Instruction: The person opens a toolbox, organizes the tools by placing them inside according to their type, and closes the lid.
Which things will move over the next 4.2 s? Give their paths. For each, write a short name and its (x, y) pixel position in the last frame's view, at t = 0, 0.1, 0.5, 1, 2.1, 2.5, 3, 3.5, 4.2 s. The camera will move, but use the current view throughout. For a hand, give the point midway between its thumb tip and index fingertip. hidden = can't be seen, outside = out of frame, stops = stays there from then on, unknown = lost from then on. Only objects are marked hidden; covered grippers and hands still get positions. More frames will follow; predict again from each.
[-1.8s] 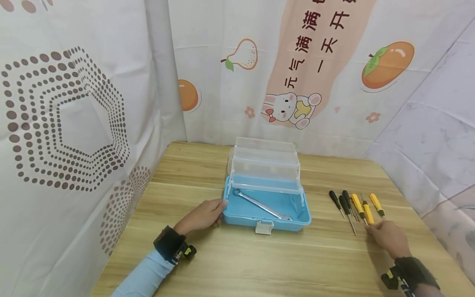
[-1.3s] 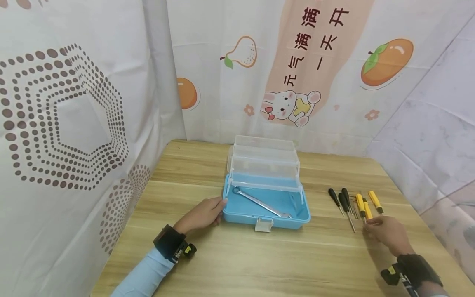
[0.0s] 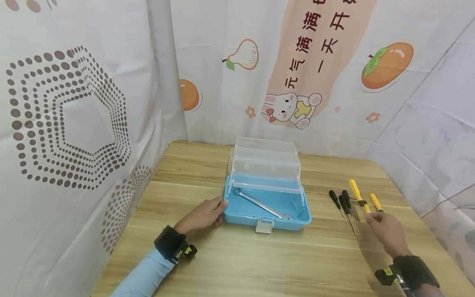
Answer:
yellow-handled screwdriver: (359, 197) (356, 196) (353, 195) (351, 193) (344, 190) (342, 190) (337, 187) (332, 185) (329, 185)
right hand: (376, 217) (374, 215) (372, 213) (369, 212) (363, 210) (359, 209) (355, 205) (349, 203) (347, 202)

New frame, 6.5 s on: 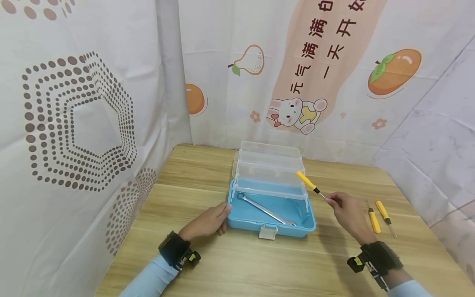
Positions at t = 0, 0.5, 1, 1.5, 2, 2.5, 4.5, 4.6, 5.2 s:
yellow-handled screwdriver: (313, 186) (306, 185) (300, 184) (293, 183) (288, 186) (282, 190) stops
right hand: (333, 200) (325, 198) (321, 196) (314, 194) (310, 194) (306, 194) (408, 236) stops

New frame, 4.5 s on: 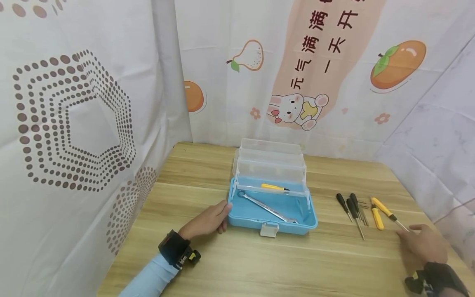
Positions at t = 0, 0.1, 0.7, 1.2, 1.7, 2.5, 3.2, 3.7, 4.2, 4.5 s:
yellow-handled screwdriver: (390, 214) (390, 215) (389, 215) (391, 217) (392, 215) (384, 208) (375, 202) (371, 201) (367, 199) (364, 197)
right hand: (412, 232) (412, 233) (411, 234) (413, 236) (414, 235) (407, 226) (399, 219) (395, 218) (390, 216) (387, 215)

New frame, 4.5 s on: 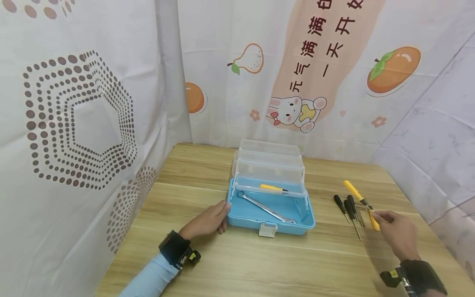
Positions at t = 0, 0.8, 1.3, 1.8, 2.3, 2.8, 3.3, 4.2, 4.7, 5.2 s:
yellow-handled screwdriver: (361, 198) (353, 195) (348, 192) (343, 191) (340, 191) (335, 190) (330, 190) (320, 187) (312, 187) (303, 184)
right hand: (383, 216) (375, 213) (369, 210) (364, 208) (361, 208) (355, 207) (350, 206) (339, 202) (333, 200) (324, 195)

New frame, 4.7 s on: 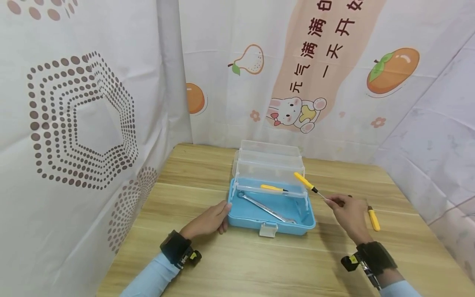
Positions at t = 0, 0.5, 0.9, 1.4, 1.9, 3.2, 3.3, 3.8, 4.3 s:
yellow-handled screwdriver: (312, 187) (303, 184) (295, 181) (291, 181) (286, 184) stops
right hand: (333, 200) (324, 195) (316, 193) (314, 192) (309, 191) (301, 189) (304, 187) (361, 212) (387, 224)

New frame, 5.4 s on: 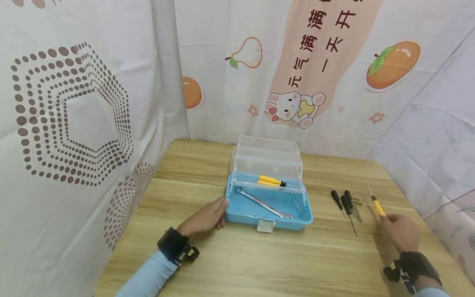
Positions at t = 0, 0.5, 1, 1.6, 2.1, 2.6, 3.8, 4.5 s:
yellow-handled screwdriver: (376, 205) (370, 199) (363, 196) (359, 194) (356, 193) (353, 192) (345, 186) (337, 183)
right hand: (391, 218) (384, 213) (378, 210) (373, 209) (371, 207) (367, 206) (359, 200) (350, 197)

